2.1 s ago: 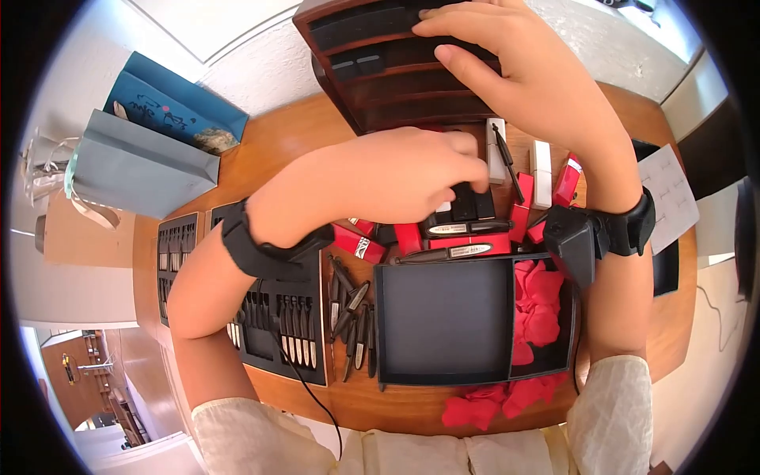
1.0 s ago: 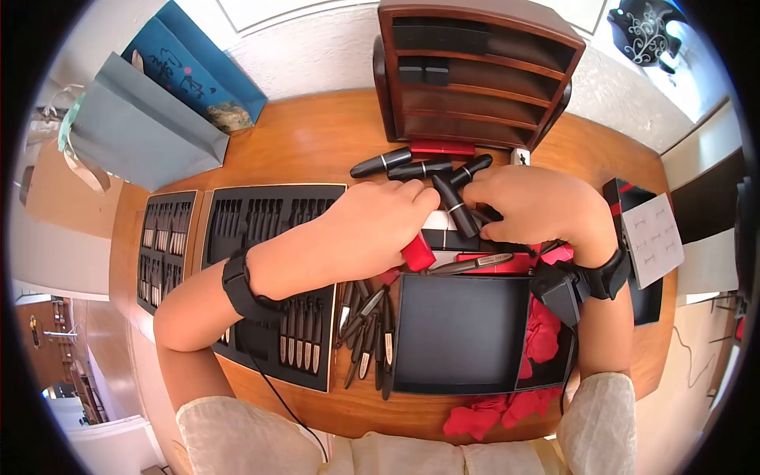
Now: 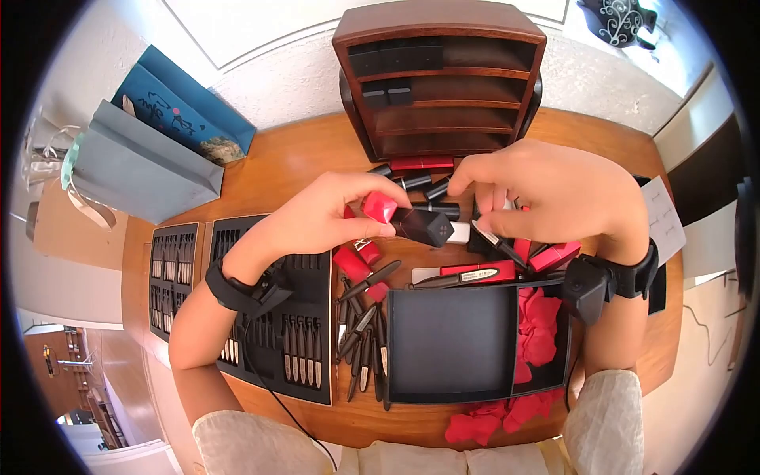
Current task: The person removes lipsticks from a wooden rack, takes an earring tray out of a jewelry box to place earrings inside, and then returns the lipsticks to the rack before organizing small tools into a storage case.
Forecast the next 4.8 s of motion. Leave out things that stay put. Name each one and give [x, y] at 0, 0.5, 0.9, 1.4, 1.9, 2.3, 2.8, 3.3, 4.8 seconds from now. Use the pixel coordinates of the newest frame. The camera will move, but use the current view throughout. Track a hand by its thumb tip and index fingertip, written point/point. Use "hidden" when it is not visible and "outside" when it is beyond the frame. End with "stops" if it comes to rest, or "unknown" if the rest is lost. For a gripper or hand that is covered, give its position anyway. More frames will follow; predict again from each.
black square lipstick: [422, 226] [451, 190] [451, 161] [444, 124] [420, 98] [422, 95] stops
red round lipstick with silver band: [379, 208] [386, 181] [414, 224] [414, 224] [414, 224] [414, 224] hidden hidden [433, 194]
white square lipstick: [458, 233] [458, 233] [458, 233] [458, 233] [458, 233] [458, 233] [458, 233] [455, 228] [430, 245]
left hand: [388, 238]/[403, 210] [401, 218]/[406, 195] [417, 214]/[409, 170] [414, 155]/[442, 113] [421, 125]/[429, 92] [433, 105]/[420, 86] [465, 205]/[484, 194] [453, 230]/[441, 209] [416, 224]/[441, 176]
right hand: [488, 222]/[471, 194] [478, 181]/[466, 166] [481, 129]/[464, 132] [479, 114]/[467, 123] [461, 112]/[435, 85] [458, 125]/[443, 87] [501, 136]/[496, 152] [488, 187]/[496, 182] [451, 209]/[440, 179]

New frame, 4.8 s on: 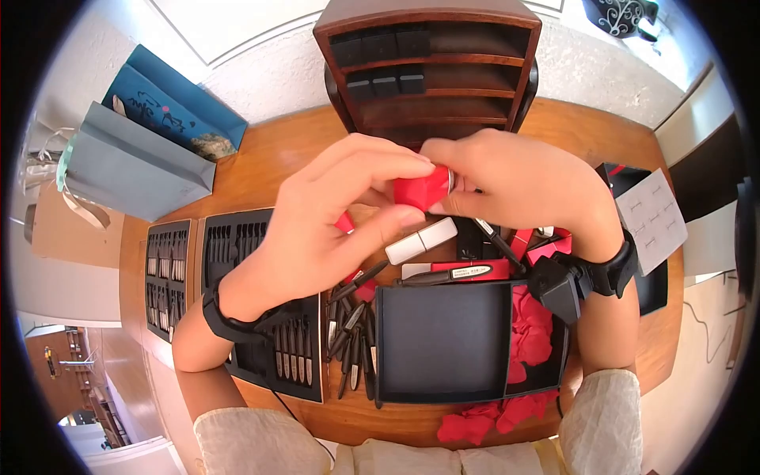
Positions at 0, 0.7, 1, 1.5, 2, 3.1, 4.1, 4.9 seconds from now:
red round lipstick with silver band: [423, 189] [374, 133] [375, 118] [373, 116] [372, 114] [375, 109] [407, 138] [418, 231]
left hand: [403, 221]/[429, 171] [362, 182]/[378, 147] [364, 156]/[384, 123] [362, 139]/[389, 105] [331, 229]/[345, 214] [364, 127]/[363, 111] [381, 164]/[385, 142] [391, 174]/[393, 155]
right hand: [442, 204]/[431, 173] [472, 139]/[481, 120] [470, 145]/[472, 103] [474, 156]/[473, 110] unknown

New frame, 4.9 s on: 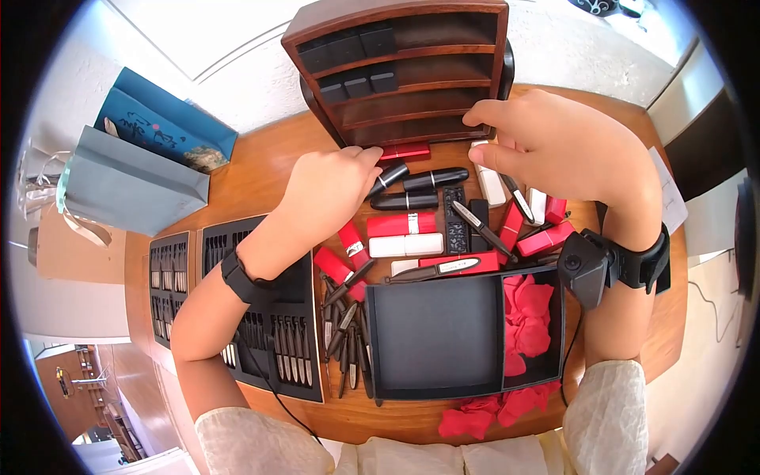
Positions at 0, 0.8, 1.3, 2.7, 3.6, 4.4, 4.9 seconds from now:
red square lipstick: [403, 152] [399, 162] [419, 176] hidden [348, 119] stops
red square lipstick: [458, 262] [458, 262] [458, 262] [458, 262] [458, 262] [458, 262] [456, 281]
left hand: [375, 173]/[376, 154] [369, 186]/[370, 160] [386, 191]/[401, 163] [337, 148]/[361, 114] [341, 234]/[349, 226] [386, 232]/[402, 217] [439, 295]/[439, 265]
right hand: [482, 146]/[488, 131] [476, 149]/[483, 129] [455, 184]/[460, 144] [459, 160]/[466, 135] [459, 158]/[463, 133] [464, 157]/[471, 136] [470, 168]/[477, 159]

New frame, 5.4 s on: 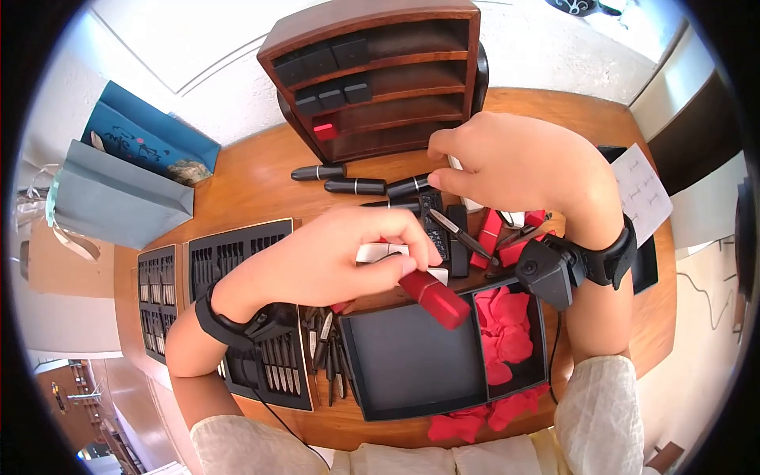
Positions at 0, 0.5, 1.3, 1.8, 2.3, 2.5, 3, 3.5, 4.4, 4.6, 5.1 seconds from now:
red square lipstick: [433, 297] [440, 260] [361, 140] [353, 132] [345, 126] stops
red square lipstick: [487, 239] [487, 239] [487, 239] [487, 239] [487, 239] [487, 239] [490, 235] [384, 192] [381, 125] [377, 126] [381, 150]
left hand: [409, 270]/[422, 257] [404, 260]/[429, 235] [343, 173]/[376, 149] [332, 154]/[360, 111] [419, 217]/[444, 199] [466, 264]/[492, 248] [465, 273]/[494, 234] [403, 230]/[402, 168] [371, 189]/[382, 183] [375, 190]/[382, 153] [390, 180]/[373, 132]
right hand: [442, 176]/[453, 163] [440, 174]/[451, 161] [439, 176]/[452, 160] [439, 175]/[452, 158] [456, 160]/[466, 146] [457, 157]/[466, 141] [456, 153]/[459, 147] [412, 196]/[398, 166] [410, 145]/[402, 107] [411, 147]/[407, 114] [406, 163]/[388, 130]

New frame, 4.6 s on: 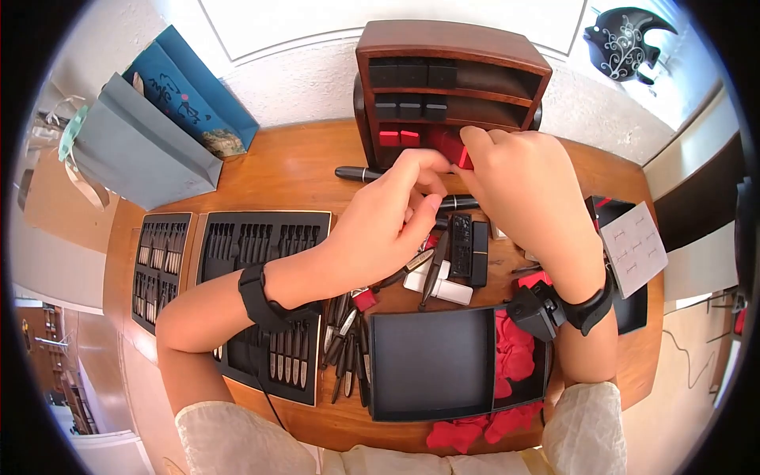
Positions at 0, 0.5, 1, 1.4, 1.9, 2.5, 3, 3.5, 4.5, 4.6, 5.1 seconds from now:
red square lipstick: [449, 146] [453, 168] [434, 152] [430, 138] stops
red square lipstick: [533, 280] [533, 280] [533, 280] [533, 280] [533, 280] [533, 280] [527, 269] [517, 266] [462, 209] [460, 214] [387, 195]
left hand: [430, 202]/[441, 171] [451, 195]/[443, 151] [433, 163]/[438, 139] [416, 159]/[436, 130] [416, 170]/[427, 141] [510, 284]/[528, 278] [488, 278]/[499, 275] [483, 262]/[499, 245] [457, 237]/[458, 206] [450, 247]/[449, 211] [386, 210]/[393, 170]
right hand: [469, 171]/[473, 143] [466, 184]/[455, 152] [463, 171]/[443, 131] [473, 160]/[461, 136] [473, 146]/[469, 139] [512, 128]/[519, 131] [518, 122]/[521, 125] [510, 129]/[516, 129] [479, 213]/[481, 192] [470, 218]/[475, 195] [494, 154]/[511, 168]

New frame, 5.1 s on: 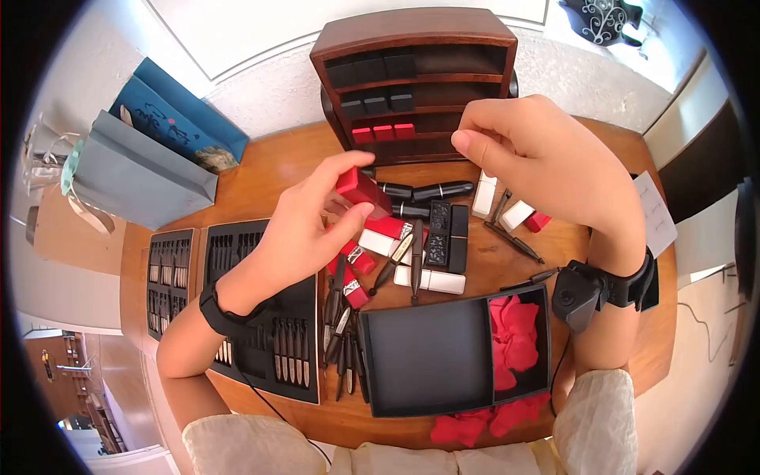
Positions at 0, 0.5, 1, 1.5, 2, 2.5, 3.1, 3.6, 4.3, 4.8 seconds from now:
red square lipstick: [363, 192] [405, 260] [395, 259] [383, 257] [369, 254] [369, 254] [369, 254] [369, 254] hidden hidden
white square lipstick: [429, 280] [429, 280] [442, 284] [424, 224] [419, 194] [379, 177] [382, 161] [374, 148] stops
left hand: [364, 207]/[367, 166] [396, 239]/[404, 233] [416, 293]/[425, 276] [417, 252]/[443, 223] [398, 220]/[395, 183] [352, 207]/[371, 170] [367, 194]/[387, 184] [355, 175]/[373, 152] [430, 232]/[449, 216] [473, 232]/[493, 210]
right hand: [460, 137]/[484, 149] [468, 135]/[487, 143] [467, 144]/[480, 144] [467, 134]/[477, 139] [437, 191]/[438, 170] [453, 165]/[456, 147] [451, 171]/[454, 153] [451, 178]/[452, 160] [466, 145]/[473, 138] [472, 148]/[474, 141]

